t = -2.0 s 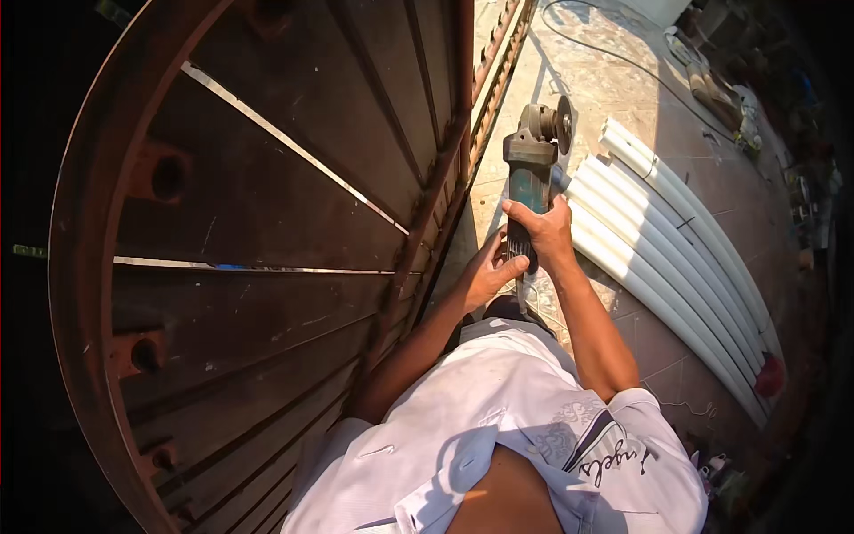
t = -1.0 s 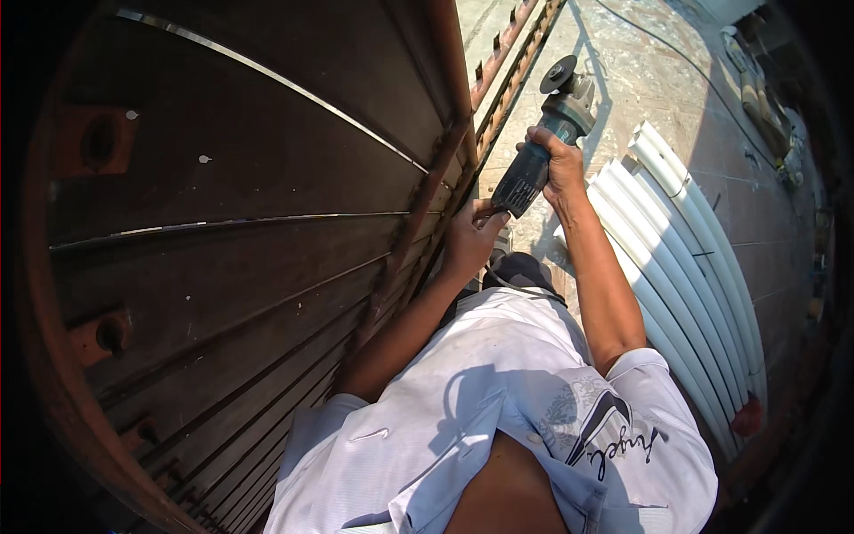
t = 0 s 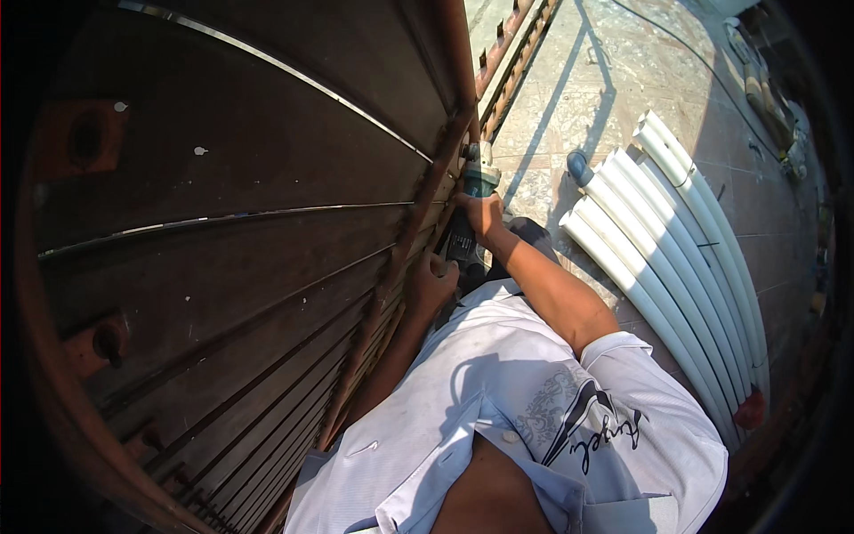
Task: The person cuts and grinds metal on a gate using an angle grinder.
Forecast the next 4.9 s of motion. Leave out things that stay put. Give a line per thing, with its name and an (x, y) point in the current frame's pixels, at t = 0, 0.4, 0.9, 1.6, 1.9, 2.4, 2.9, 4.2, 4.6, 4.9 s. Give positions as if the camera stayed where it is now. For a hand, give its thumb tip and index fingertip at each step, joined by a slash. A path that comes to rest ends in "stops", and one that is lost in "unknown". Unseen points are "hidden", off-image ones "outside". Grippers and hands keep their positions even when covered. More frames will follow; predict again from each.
teal and grey angle grinder: (472, 198) (445, 186) (439, 193) (435, 188) stops
left hand: (457, 270)/(441, 261) (465, 238)/(439, 196) (454, 237)/(431, 203) (445, 234)/(422, 200) (444, 235)/(420, 204) (443, 236)/(420, 199) (437, 233)/(418, 193) (432, 240)/(418, 213) stops
right hand: (455, 194)/(463, 198) (424, 195)/(442, 186) (418, 199)/(442, 193) (417, 187)/(439, 189) (418, 185)/(439, 189) (415, 190)/(428, 184) (430, 168)/(434, 169) (430, 168)/(436, 171) (428, 168)/(428, 171) (430, 167)/(429, 169)

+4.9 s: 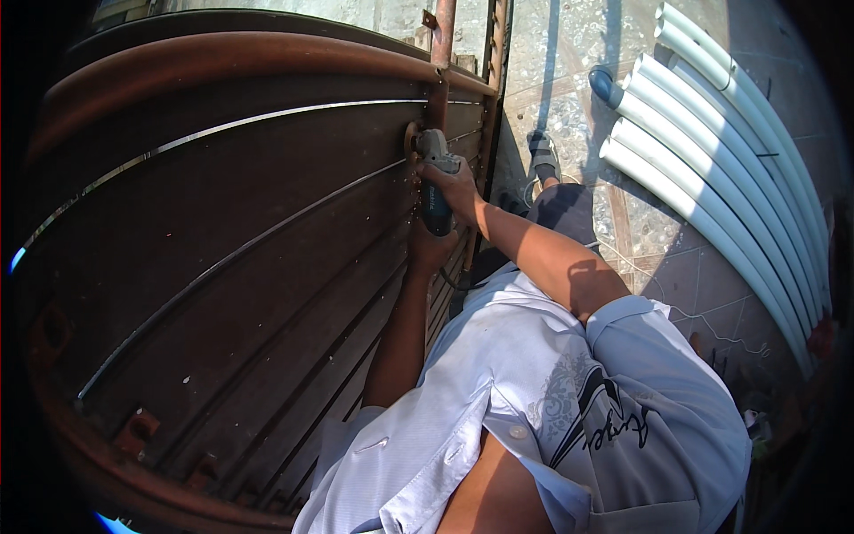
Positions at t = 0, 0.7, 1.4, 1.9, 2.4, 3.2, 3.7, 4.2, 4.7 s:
right hand: (421, 167)/(424, 165) (416, 181)/(420, 167) (419, 182)/(430, 165) (416, 180)/(437, 163) (416, 184)/(432, 166) (419, 191)/(436, 174) (419, 188)/(439, 171) (417, 181)/(440, 162) (415, 181)/(439, 161)

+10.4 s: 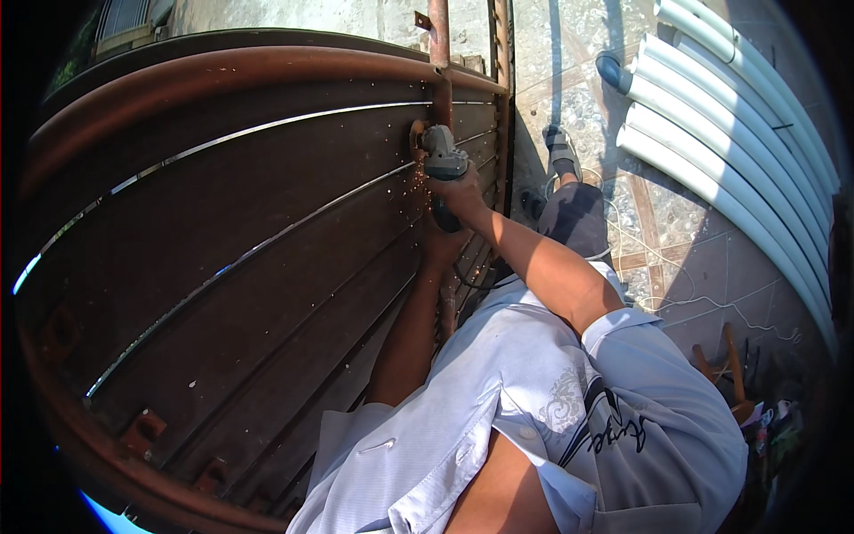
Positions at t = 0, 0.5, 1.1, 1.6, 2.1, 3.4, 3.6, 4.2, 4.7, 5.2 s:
teal and grey angle grinder: (446, 174) (445, 178) (444, 177) (465, 194) (490, 202) (452, 227) stops
left hand: (472, 227)/(436, 199) (470, 228)/(436, 200) (468, 228)/(441, 203) (483, 244)/(457, 220) (500, 254)/(470, 218) (477, 270)/(449, 252) stops
right hand: (423, 182)/(450, 162) (424, 185)/(450, 164) (426, 184)/(450, 167) (449, 202)/(464, 186) (474, 201)/(479, 195) (436, 240)/(452, 214) stops

